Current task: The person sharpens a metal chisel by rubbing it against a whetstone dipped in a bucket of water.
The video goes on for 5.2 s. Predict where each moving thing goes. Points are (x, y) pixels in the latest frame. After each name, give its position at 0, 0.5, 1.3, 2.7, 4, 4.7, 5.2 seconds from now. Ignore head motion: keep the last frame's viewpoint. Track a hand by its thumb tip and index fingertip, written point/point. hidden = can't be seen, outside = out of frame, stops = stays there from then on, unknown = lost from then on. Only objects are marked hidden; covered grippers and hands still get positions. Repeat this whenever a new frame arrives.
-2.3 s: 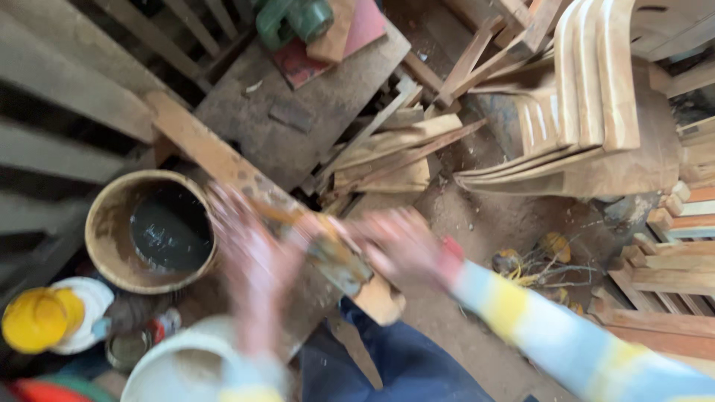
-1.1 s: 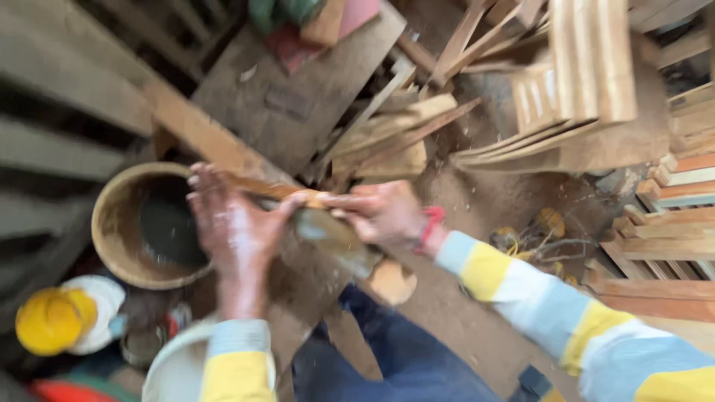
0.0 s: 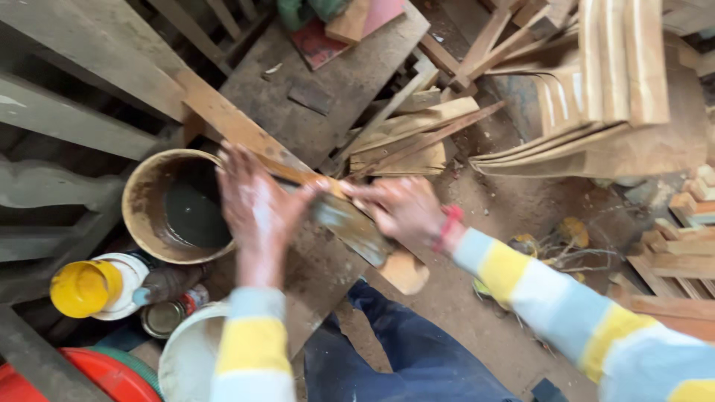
long metal chisel: (317, 182) (335, 182) (371, 232) (354, 201) (328, 190) (377, 232) (328, 204)
left hand: (328, 182)/(231, 142) (354, 183)/(263, 143) (384, 245)/(300, 200) (363, 199)/(288, 177) (340, 188)/(247, 148) (393, 235)/(299, 197) (335, 203)/(241, 167)
right hand: (370, 207)/(351, 191) (389, 211)/(377, 191) (433, 264)/(411, 242) (414, 231)/(398, 216) (375, 214)/(358, 197) (433, 264)/(414, 244) (374, 224)/(356, 208)

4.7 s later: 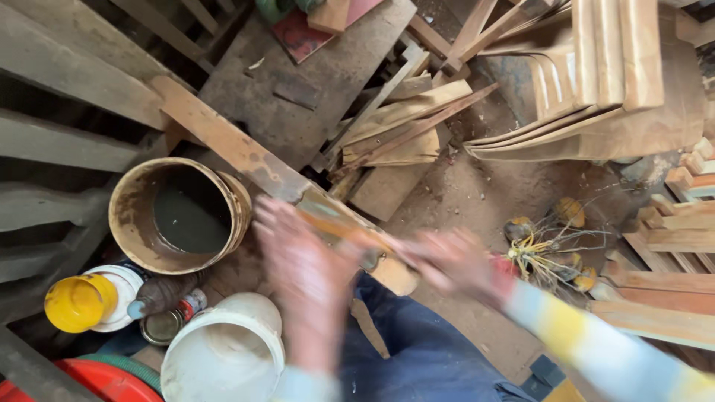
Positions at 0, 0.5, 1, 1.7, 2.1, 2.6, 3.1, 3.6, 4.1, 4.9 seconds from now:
long metal chisel: (357, 236) (307, 208) (306, 211) (337, 233) (331, 221) (283, 197) (311, 196) (335, 233) (383, 256) (310, 174)
left hand: (373, 238)/(273, 204) (313, 207)/(213, 175) (314, 220)/(223, 190) (322, 232)/(257, 216) (316, 218)/(251, 200) (286, 188)/(198, 158) (309, 193)/(228, 157) (333, 234)/(252, 203) (382, 252)/(299, 220) (311, 168)/(220, 133)
right hand: (416, 264)/(397, 245) (356, 225)/(337, 210) (364, 234)/(341, 219) (393, 249)/(369, 235) (387, 242)/(366, 229) (336, 218)/(320, 204) (359, 223)/(343, 206) (402, 267)/(374, 238) (441, 283)/(417, 260) (361, 202)/(345, 185)

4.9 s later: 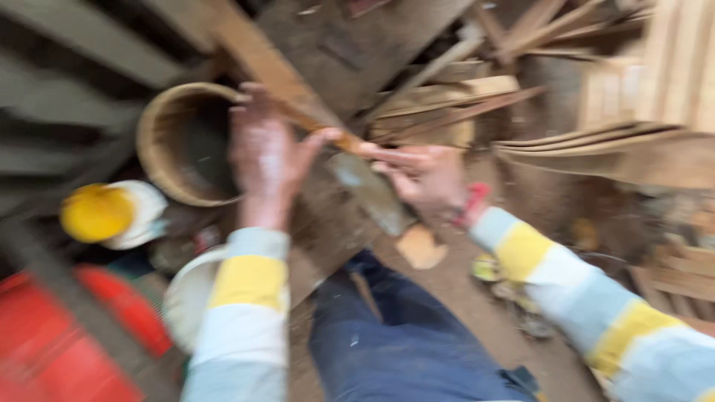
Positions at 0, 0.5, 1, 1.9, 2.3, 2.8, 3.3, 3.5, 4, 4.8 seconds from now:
long metal chisel: (337, 137) (333, 147) (372, 210) (369, 194) (327, 166) (364, 203) (427, 260) (321, 167) (361, 184) (412, 223)
left hand: (339, 131)/(250, 78) (332, 141)/(239, 93) (375, 210)/(296, 170) (372, 189)/(286, 143) (332, 152)/(252, 96) (362, 203)/(284, 160) (434, 253)/(354, 208) (322, 160)/(237, 114) (365, 186)/(275, 139) (371, 209)/(328, 167)
right hand: (385, 175)/(372, 155) (380, 179)/(369, 163) (423, 239)/(410, 225) (421, 228)/(404, 207) (373, 200)/(362, 185) (412, 238)/(399, 222) (469, 293)/(451, 270) (370, 196)/(354, 181) (416, 222)/(396, 203) (444, 240)/(422, 214)

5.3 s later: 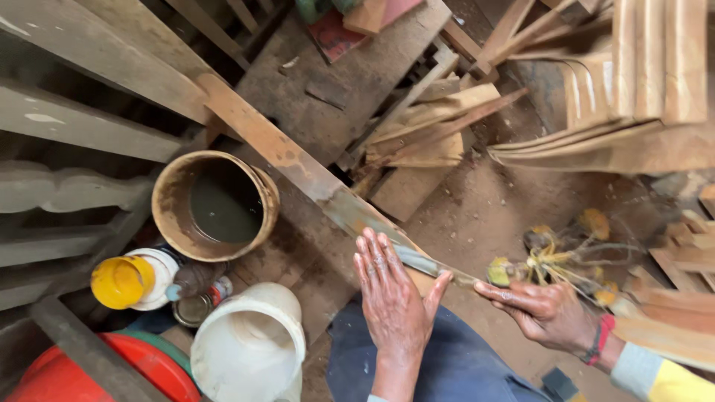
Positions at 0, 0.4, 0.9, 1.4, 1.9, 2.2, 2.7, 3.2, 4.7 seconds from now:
long metal chisel: (445, 271) (374, 213) (344, 190) (349, 188) (381, 216) (391, 227) (347, 192) (335, 183) (455, 288)
left hand: (452, 268)/(372, 230) (376, 212)/(300, 174) (343, 187)/(276, 148) (347, 184)/(271, 141) (381, 221)/(306, 186) (383, 230)/(317, 199) (346, 189)/(271, 142) (332, 180)/(267, 151) (450, 276)/(366, 238)
right hand: (507, 303)/(475, 283) (432, 244)/(408, 221) (392, 213)/(373, 201) (400, 209)/(382, 199) (444, 246)/(420, 227) (443, 255)/(423, 242) (396, 217)/(379, 203) (388, 209)/(370, 197) (497, 308)/(476, 291)

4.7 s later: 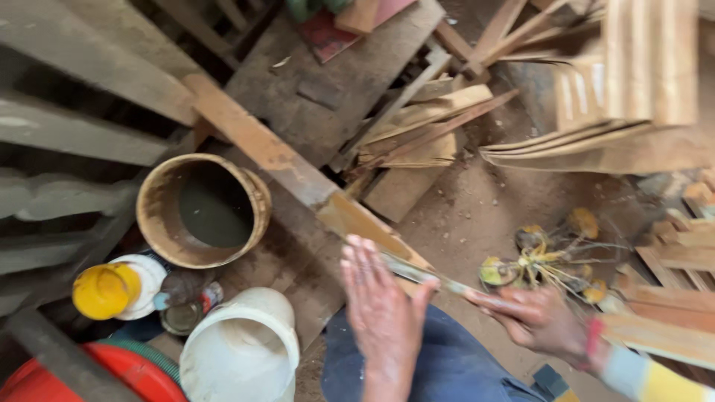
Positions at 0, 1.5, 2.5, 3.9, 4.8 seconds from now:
long metal chisel: (436, 280) (463, 150) (434, 179) (390, 152) (360, 153)
rectangular whetstone: (357, 224) (420, 173) (398, 211) (370, 221) (366, 216)
left hand: (431, 269)/(345, 230) (351, 219)/(336, 207) (370, 205)/(348, 176) (322, 203)/(324, 190) (330, 204)/(319, 195)
right hand: (477, 299)/(457, 283) (448, 186)/(434, 182) (427, 214)/(436, 210) (377, 255)/(395, 219) (369, 251)/(400, 222)

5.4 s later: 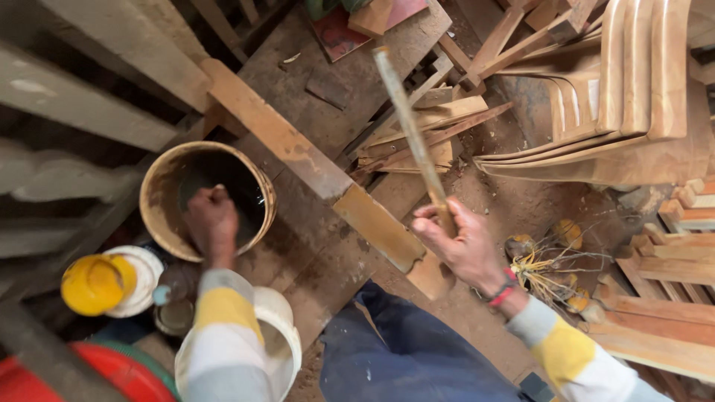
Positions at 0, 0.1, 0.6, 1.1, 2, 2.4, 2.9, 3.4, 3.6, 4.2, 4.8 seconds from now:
long metal chisel: (417, 147) (433, 142) (408, 245) (414, 251) (447, 266) (441, 257) (462, 265) (419, 227) (427, 247) (406, 225) (408, 242)
left hand: (219, 188)/(218, 195) (225, 194)/(220, 200) (347, 224)/(335, 196) (400, 237)/(343, 204) (450, 253)/(373, 212) (456, 257)/(374, 215) (455, 260)/(382, 213) (418, 235)/(349, 202) (435, 249)/(354, 211) (401, 234)/(326, 202) (407, 242)/(329, 210)
right hand: (419, 227)/(425, 222) (434, 219)/(444, 223) (438, 282)/(458, 271) (462, 286)/(443, 264) (489, 286)/(462, 273) (498, 285)/(469, 272) (505, 291)/(476, 274) (472, 258)/(447, 242) (479, 270)/(451, 258) (455, 249)/(436, 241) (460, 265)/(433, 252)

